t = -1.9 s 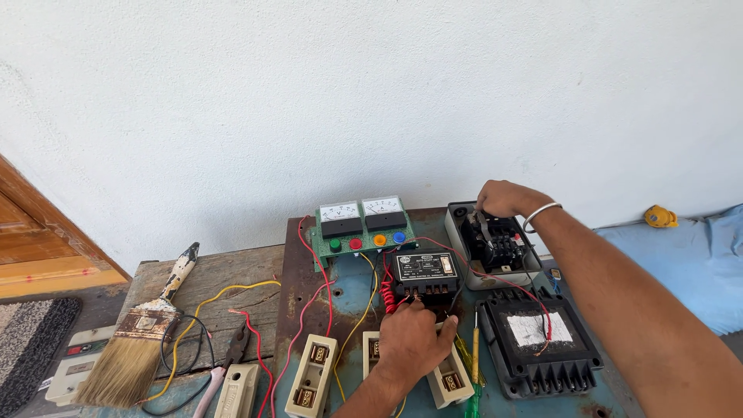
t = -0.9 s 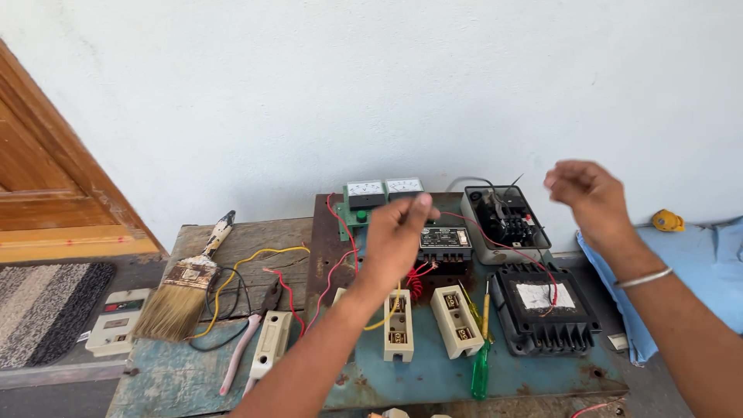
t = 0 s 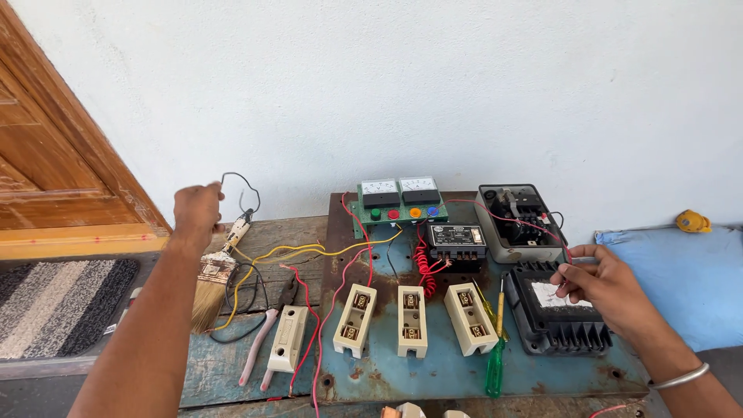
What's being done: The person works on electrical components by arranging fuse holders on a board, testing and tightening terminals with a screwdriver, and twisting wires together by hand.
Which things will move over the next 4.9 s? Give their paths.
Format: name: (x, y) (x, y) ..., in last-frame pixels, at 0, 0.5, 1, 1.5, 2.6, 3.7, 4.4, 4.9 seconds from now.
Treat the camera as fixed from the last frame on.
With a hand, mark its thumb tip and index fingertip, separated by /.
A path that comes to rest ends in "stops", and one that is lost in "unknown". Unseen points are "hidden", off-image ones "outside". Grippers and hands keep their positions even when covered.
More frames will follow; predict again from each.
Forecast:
curved black wire piece: (245, 180) (225, 94) (214, 142) (225, 176) (293, 217) (292, 227) stops
yellow meter wire: (313, 248) (293, 211) (292, 230) (308, 247) (328, 254) (302, 250) stops
short black meter lead: (390, 259) (390, 259) (387, 239) (445, 169) (439, 178) (388, 277) (383, 282) (383, 263)
thin red starter wire: (536, 226) (531, 241) (527, 258) stops
left hand: (216, 184)/(221, 200) (159, 110)/(173, 126) (153, 148)/(164, 165) (196, 176)/(204, 191) (302, 222)/(294, 214) (357, 277)/(363, 279) (357, 289)/(359, 277) (350, 301)/(354, 273)
right hand: (567, 266)/(563, 259) (560, 258)/(573, 239) (405, 232)/(401, 227) (436, 197)/(432, 201) (437, 196)/(430, 198) (407, 280)/(408, 275) (402, 282)/(399, 279) (494, 314)/(479, 316)

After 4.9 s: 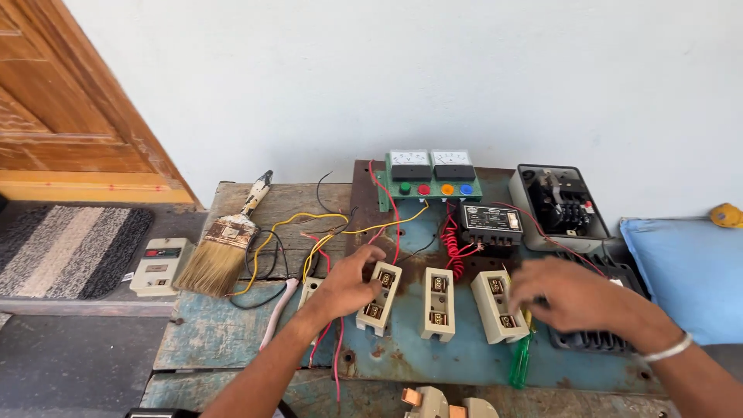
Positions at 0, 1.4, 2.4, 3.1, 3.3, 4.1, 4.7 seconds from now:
green-handled screwdriver: (524, 343) (435, 225) (403, 233) (392, 224) (380, 224) (355, 226) (359, 225)
short black meter lead: (427, 245) (427, 245) (427, 245) (427, 245) (427, 245) (403, 249) (399, 252)
long red meter wire: (378, 235) (378, 235) (378, 235) (378, 235) (378, 235) (393, 234) (395, 236)
left hand: (376, 283)/(381, 253) (390, 289)/(390, 261) (402, 267)/(401, 256) (399, 253)/(403, 242) (398, 252)/(385, 252) (388, 250)/(379, 250) (387, 247)/(381, 248)
right hand: (530, 310)/(514, 310) (438, 222)/(438, 205) (409, 232)/(393, 226) (403, 223)/(381, 192) (412, 237)/(396, 225) (405, 261)/(399, 259) (404, 260)/(400, 258)

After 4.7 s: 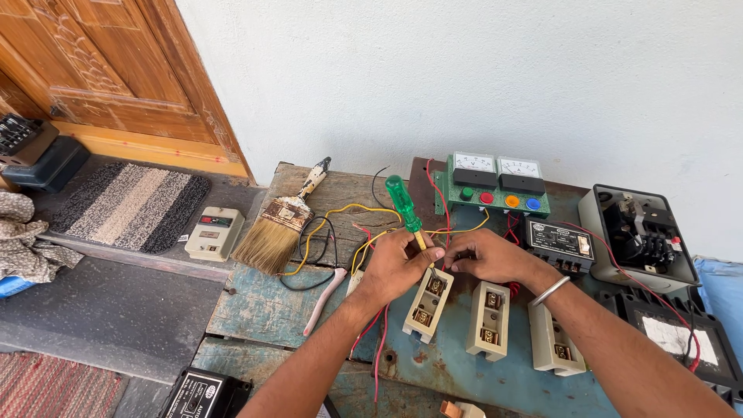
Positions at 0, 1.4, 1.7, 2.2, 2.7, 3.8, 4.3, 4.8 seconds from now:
green-handled screwdriver: (413, 226) (432, 224) (437, 227) (424, 224) (412, 225) (409, 274) (418, 293) (421, 294)
long red meter wire: (446, 242) (447, 222) (448, 222) (452, 221) (450, 222) (444, 228) (430, 239) (431, 238)
left hand: (440, 253)/(432, 252) (466, 248)/(429, 260) (469, 245)/(431, 261) (450, 233)/(431, 243) (438, 232)/(419, 252) (440, 326)/(409, 297) (439, 340)/(424, 295) (441, 341)/(418, 299)
right hand: (453, 268)/(449, 265) (459, 264)/(435, 251) (457, 263)/(436, 249) (458, 262)/(438, 257) (458, 265)/(444, 266) stops

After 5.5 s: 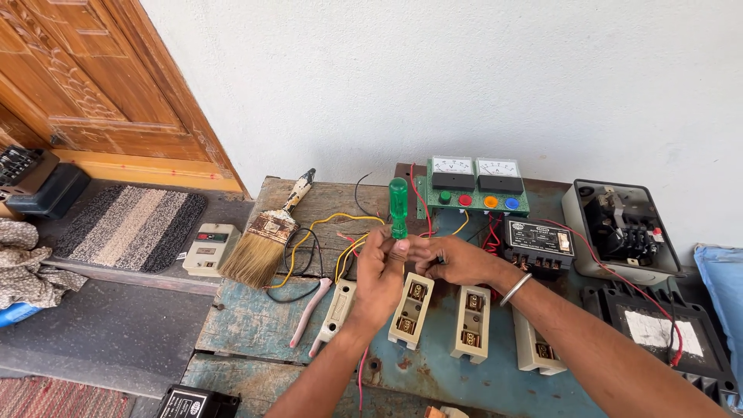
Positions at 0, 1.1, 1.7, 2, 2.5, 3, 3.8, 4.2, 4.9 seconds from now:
green-handled screwdriver: (399, 230) (414, 235) (433, 238) (438, 240) (435, 238) (431, 236) (431, 242) (440, 238) (457, 249)
long red meter wire: (426, 233) (427, 229) (425, 216) (427, 227) (426, 219) (421, 205) (423, 207) (428, 227) (425, 234)
left hand: (403, 238)/(408, 234) (419, 243)/(426, 242) (427, 250)/(427, 245) (438, 252)/(439, 248) (422, 245)/(426, 242) (434, 248)/(448, 236) (411, 233)/(427, 240) (437, 251)/(438, 249) (446, 251)/(438, 271)
right hand: (429, 275)/(415, 267) (425, 275)/(430, 265) (429, 272)/(423, 267) (431, 270)/(415, 262) (428, 275)/(421, 265) (434, 272)/(425, 268) (429, 276)/(421, 268) (428, 273)/(412, 260) (422, 282)/(411, 268)

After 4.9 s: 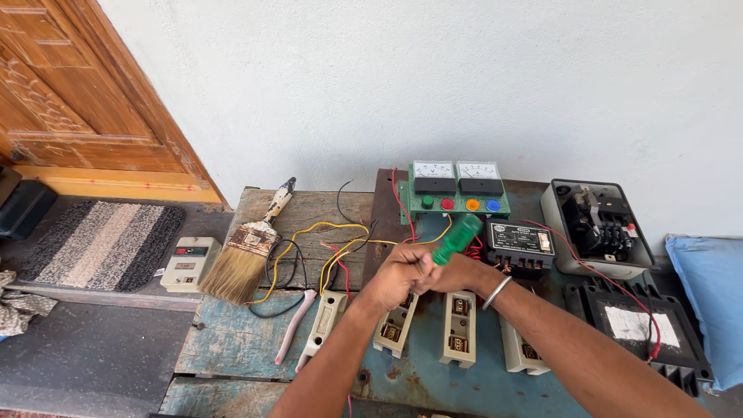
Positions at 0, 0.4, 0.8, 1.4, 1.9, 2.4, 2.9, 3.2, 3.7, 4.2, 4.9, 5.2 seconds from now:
green-handled screwdriver: (442, 253) (420, 230) (389, 221) (388, 217) (437, 228) (446, 237) (429, 246) (419, 253) (413, 245) (400, 244) (413, 233) (408, 238)
long red meter wire: (410, 238) (409, 222) (414, 240) (407, 242) (398, 250) (385, 263) stops
left hand: (432, 256)/(423, 276) (415, 240)/(411, 257) (383, 228)/(394, 248) (381, 229)/(395, 242) (436, 257)/(439, 244) (415, 324)/(397, 274) (418, 322)/(397, 275) (416, 319)/(393, 275) (420, 287)/(412, 272) (425, 272)/(400, 270) (423, 271)/(409, 262) (421, 271)/(417, 263)
right hand: (409, 286)/(397, 273) (420, 281)/(408, 274) (425, 285)/(406, 284) (423, 281)/(415, 276) (423, 219)/(416, 199) (497, 188)/(457, 219) (449, 192)/(434, 231) (434, 202)/(424, 223) (414, 188)/(405, 241) (395, 239)/(394, 199) (400, 244)/(394, 205) (400, 255)/(392, 216)

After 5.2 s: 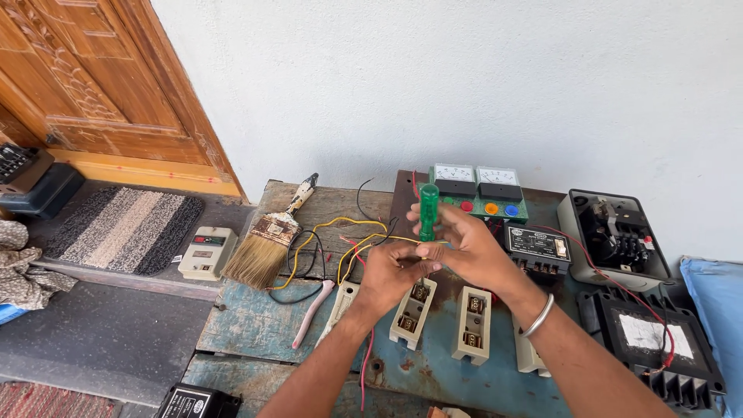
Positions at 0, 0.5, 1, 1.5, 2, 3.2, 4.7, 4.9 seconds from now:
green-handled screwdriver: (427, 232) (432, 233) (436, 227) (431, 239) (429, 244) (384, 294) (389, 286) (389, 286)
short black meter lead: hidden hidden hidden (450, 251) (450, 251) (430, 237) (476, 216) (476, 215)
long red meter wire: (411, 249) (411, 249) (411, 249) (411, 249) hidden (417, 243) (473, 201) (473, 202)
left hand: (437, 266)/(433, 259) (441, 271)/(430, 265) (443, 270)/(419, 271) (441, 311)/(418, 270) (433, 264)/(433, 256) (379, 314)/(374, 306) (465, 209)/(467, 202) (466, 209)/(468, 204)
right hand: (421, 246)/(414, 210) (418, 245)/(419, 220) (425, 225)/(427, 192) (420, 201)/(434, 225) (421, 226)/(410, 193) (444, 232)/(433, 227) (468, 223)/(466, 225) (469, 221)/(466, 221)

